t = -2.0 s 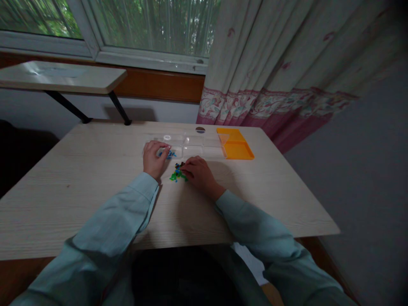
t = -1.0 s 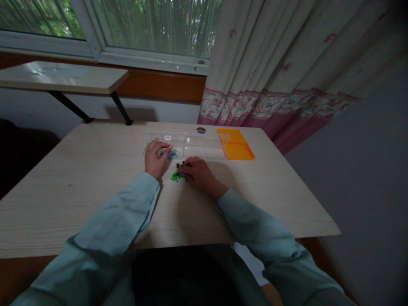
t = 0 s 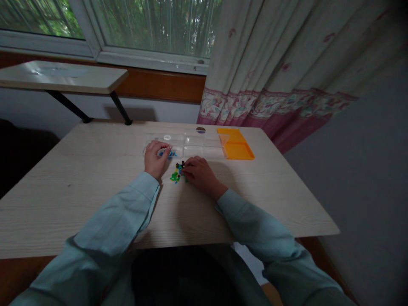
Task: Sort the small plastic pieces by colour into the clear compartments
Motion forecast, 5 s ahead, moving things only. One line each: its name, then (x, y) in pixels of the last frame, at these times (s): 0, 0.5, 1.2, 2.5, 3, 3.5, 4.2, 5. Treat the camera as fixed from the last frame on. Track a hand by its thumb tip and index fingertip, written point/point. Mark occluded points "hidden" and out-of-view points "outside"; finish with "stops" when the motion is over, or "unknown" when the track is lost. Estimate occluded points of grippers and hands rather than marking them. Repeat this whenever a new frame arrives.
small light blue plastic piece: (180, 167) (182, 167) (185, 166) (188, 159) (184, 154) (178, 149) (178, 149) (174, 147)
left hand: (170, 147)/(170, 148) (170, 147)/(170, 148) (170, 147)/(170, 148) (187, 163)/(187, 157) (182, 156)/(182, 153) (176, 150)/(176, 149) (176, 150)/(176, 149) (172, 149)/(172, 147)
right hand: (184, 173)/(181, 173) (184, 175)/(180, 172) (185, 171)/(183, 170) (192, 159)/(190, 161) (187, 164)/(187, 163) (179, 181)/(177, 181) (185, 174)/(183, 173) (192, 161)/(191, 163)

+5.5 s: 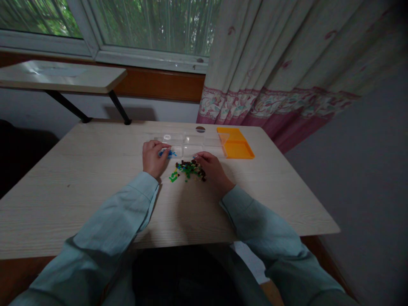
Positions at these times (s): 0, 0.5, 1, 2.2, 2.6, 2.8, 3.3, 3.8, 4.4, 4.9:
tiny pale blue plastic piece: (194, 157) (190, 158) (187, 157) (171, 146) (171, 146) (170, 146) (169, 146) hidden hidden hidden
left hand: (169, 148)/(170, 147) (189, 164)/(188, 158) (185, 159)/(186, 157) (170, 147)/(170, 148) (170, 147)/(169, 147) (169, 147)/(169, 147) (168, 146)/(168, 147) (166, 146)/(168, 142) (184, 160)/(184, 160) (187, 162)/(188, 163)
right hand: (196, 156)/(194, 160) (190, 159)/(189, 163) (190, 159)/(186, 160) (184, 169)/(182, 169) (189, 162)/(187, 162) (191, 161)/(189, 161) (191, 162)/(189, 162) (191, 162)/(188, 160) (187, 163)/(187, 162) (186, 164)/(187, 162)

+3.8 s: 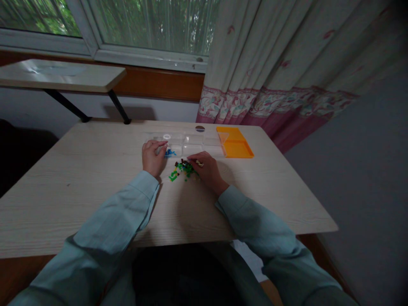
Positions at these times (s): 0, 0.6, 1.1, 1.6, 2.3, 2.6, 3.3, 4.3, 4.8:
tiny blue plastic piece: (187, 159) (185, 159) (185, 161) (186, 161) (167, 145) (167, 145) (168, 146) hidden hidden
left hand: (166, 145)/(167, 142) (184, 159)/(184, 159) (186, 161)/(187, 162) (186, 161)/(187, 162) (167, 145)/(167, 146) (167, 145)/(167, 146) (167, 145)/(168, 146) (166, 146)/(169, 143) (186, 162)/(188, 155)
right hand: (190, 161)/(187, 160) (186, 163)/(186, 161) (186, 163)/(187, 161) (186, 163)/(188, 160) (187, 167)/(186, 168) (187, 167)/(186, 167) (187, 169)/(185, 169) (193, 155)/(192, 156) (189, 158)/(188, 161)

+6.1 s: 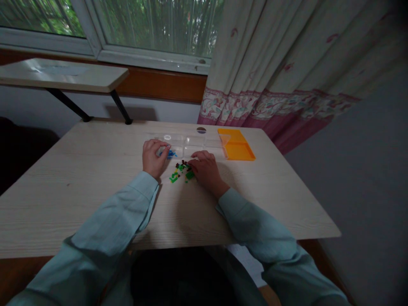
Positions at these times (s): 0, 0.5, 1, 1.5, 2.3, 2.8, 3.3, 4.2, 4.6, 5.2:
tiny pale blue plastic piece: hidden hidden (189, 163) (191, 158) (190, 158) (189, 158) (176, 148) stops
left hand: (169, 146)/(168, 146) (170, 146)/(169, 146) (170, 146)/(169, 146) (167, 148)/(168, 146) (189, 163)/(189, 157) (185, 160)/(187, 158) (174, 149)/(175, 150) stops
right hand: (191, 165)/(188, 165) (190, 165)/(188, 165) (191, 163)/(189, 164) (195, 157)/(193, 159) (192, 158)/(190, 160) (192, 158)/(189, 160) (187, 167)/(180, 162) (180, 172)/(175, 167) stops

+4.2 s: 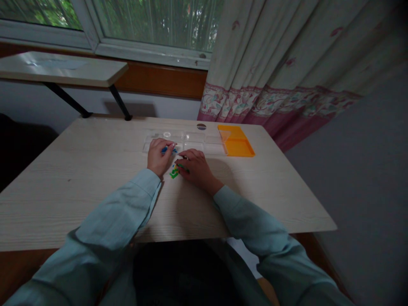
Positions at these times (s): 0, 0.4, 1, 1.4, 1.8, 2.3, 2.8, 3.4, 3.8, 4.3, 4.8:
tiny pale blue plastic piece: hidden hidden hidden hidden (184, 157) (189, 152) (189, 151) (187, 152) (176, 143) stops
left hand: (174, 145)/(175, 146) (173, 144)/(174, 145) (173, 144)/(174, 146) (173, 145)/(174, 145) (172, 145)/(172, 146) (168, 144)/(170, 144) (186, 157)/(187, 148) (185, 156)/(187, 151) (175, 145)/(177, 142) stops
right hand: (181, 168)/(176, 164) (179, 166)/(177, 166) (178, 167)/(178, 164) (180, 165)/(178, 166) (185, 156)/(184, 158) (191, 151)/(189, 154) (190, 152)/(188, 153) (189, 154)/(185, 155) (183, 161)/(181, 159) (180, 165)/(180, 162) (181, 164)/(180, 164)

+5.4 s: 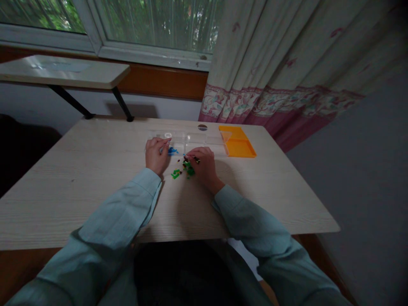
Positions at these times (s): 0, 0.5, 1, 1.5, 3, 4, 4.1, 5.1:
small blue plastic piece: (185, 156) (186, 154) (186, 153) (180, 149) (178, 148) hidden hidden hidden
left hand: (168, 143)/(172, 139) (169, 144)/(173, 138) (184, 154)/(186, 153) (179, 149)/(178, 150) (178, 148)/(177, 149) (172, 145)/(171, 146) (172, 145)/(171, 145) (186, 159)/(188, 155)

